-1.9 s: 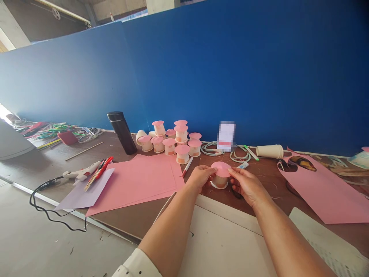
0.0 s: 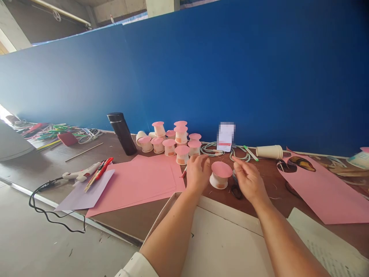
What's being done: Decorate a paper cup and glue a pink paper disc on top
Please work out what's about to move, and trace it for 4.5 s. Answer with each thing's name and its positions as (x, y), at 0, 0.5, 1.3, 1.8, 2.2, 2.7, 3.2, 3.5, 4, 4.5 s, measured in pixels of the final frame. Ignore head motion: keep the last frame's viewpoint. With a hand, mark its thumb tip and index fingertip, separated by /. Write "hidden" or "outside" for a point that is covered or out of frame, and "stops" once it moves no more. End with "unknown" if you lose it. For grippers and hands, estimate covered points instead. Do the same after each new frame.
left hand: (206, 159)/(206, 158) (219, 166)/(221, 163) (220, 166)/(221, 166) (219, 166)/(219, 164) (219, 167)/(219, 166) (219, 168)/(219, 166) (218, 168)/(219, 167) (210, 164)/(213, 158) (210, 177)/(215, 166) (210, 178)/(217, 167)
right hand: (235, 161)/(233, 157) (226, 167)/(220, 162) (225, 167)/(220, 164) (224, 167)/(219, 164) (224, 167)/(220, 162) (222, 169)/(222, 163) (223, 168)/(222, 162) (234, 167)/(231, 160) (233, 184)/(226, 168) (234, 185)/(226, 169)

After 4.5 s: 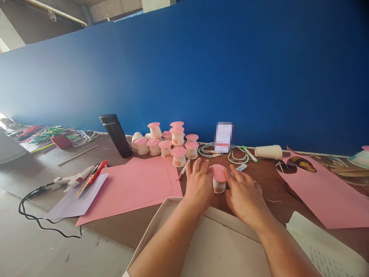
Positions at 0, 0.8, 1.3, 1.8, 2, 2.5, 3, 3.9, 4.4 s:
left hand: (207, 181)/(214, 169) (207, 183)/(215, 179) (214, 184)/(218, 178) (214, 185)/(221, 184) (214, 185)/(220, 183) (215, 187)/(220, 183) (216, 188)/(221, 185) (214, 184)/(219, 176) (211, 186)/(214, 168)
right hand: (232, 188)/(224, 171) (233, 193)/(226, 174) (237, 190)/(224, 172) (236, 196)/(220, 179) (237, 195)/(219, 179) (236, 194)/(218, 178) (233, 192)/(219, 178) (235, 189)/(221, 175) (232, 187)/(223, 171)

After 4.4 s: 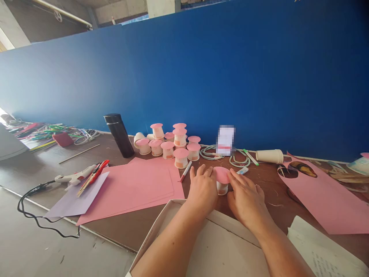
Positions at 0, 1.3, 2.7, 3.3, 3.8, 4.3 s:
left hand: (213, 188)/(216, 171) (214, 182)/(219, 163) (213, 180)/(218, 166) (214, 181)/(216, 165) (211, 182)/(209, 164) (211, 181)/(210, 164)
right hand: (234, 190)/(225, 174) (240, 183)/(232, 165) (235, 184)/(224, 168) (232, 191)/(231, 173) (234, 186)/(235, 167) (230, 193)/(227, 173)

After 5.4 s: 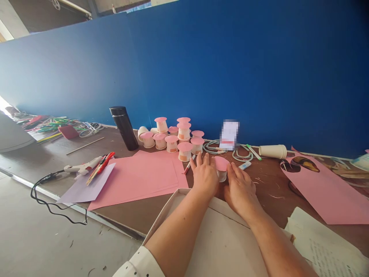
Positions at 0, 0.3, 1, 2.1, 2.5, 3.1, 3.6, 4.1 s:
left hand: (213, 170)/(213, 157) (213, 170)/(212, 155) (213, 169)/(211, 156) (216, 172)/(214, 158) (215, 172)/(214, 158) (215, 171)/(213, 158) (213, 175)/(212, 157) (210, 176)/(202, 154)
right hand: (232, 184)/(228, 166) (231, 183)/(233, 164) (230, 183)/(229, 166) (223, 183)/(219, 166) (223, 184)/(219, 167) (226, 184)/(224, 168) (232, 180)/(231, 162) (233, 178)/(239, 158)

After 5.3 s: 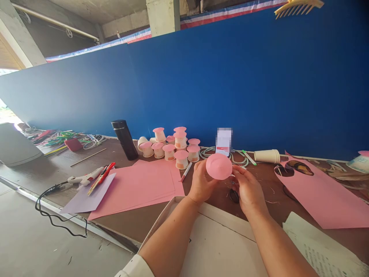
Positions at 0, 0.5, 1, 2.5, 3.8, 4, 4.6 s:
white paper cup with pink disc top: (219, 168) (223, 169) (224, 169) (216, 167) (217, 172) (212, 168) (166, 139)
left hand: (221, 176)/(213, 159) (227, 181)/(218, 162) (229, 176)/(226, 165) (222, 176)/(212, 164) (224, 178)/(215, 169) (218, 172)/(208, 163) (173, 142)/(164, 141)
right hand: (233, 169)/(231, 165) (239, 163)/(229, 166) (236, 162)/(223, 164) (219, 176)/(221, 163) (228, 180)/(223, 163) (232, 178)/(234, 159) (211, 182)/(212, 163)

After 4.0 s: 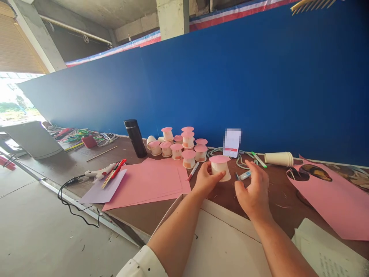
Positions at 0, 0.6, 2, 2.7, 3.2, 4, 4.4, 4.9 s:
white paper cup with pink disc top: (220, 168) (175, 138) (175, 141) (175, 140) (174, 132) (177, 132) stops
left hand: (226, 172)/(215, 163) (181, 141)/(173, 140) (178, 144)/(171, 139) (179, 145)/(168, 140) (178, 136)/(171, 133) stops
right hand: (240, 179)/(243, 159) (219, 181)/(220, 163) (207, 179)/(202, 169) (207, 179)/(202, 171) (207, 180)/(202, 173) (205, 180)/(200, 175) stops

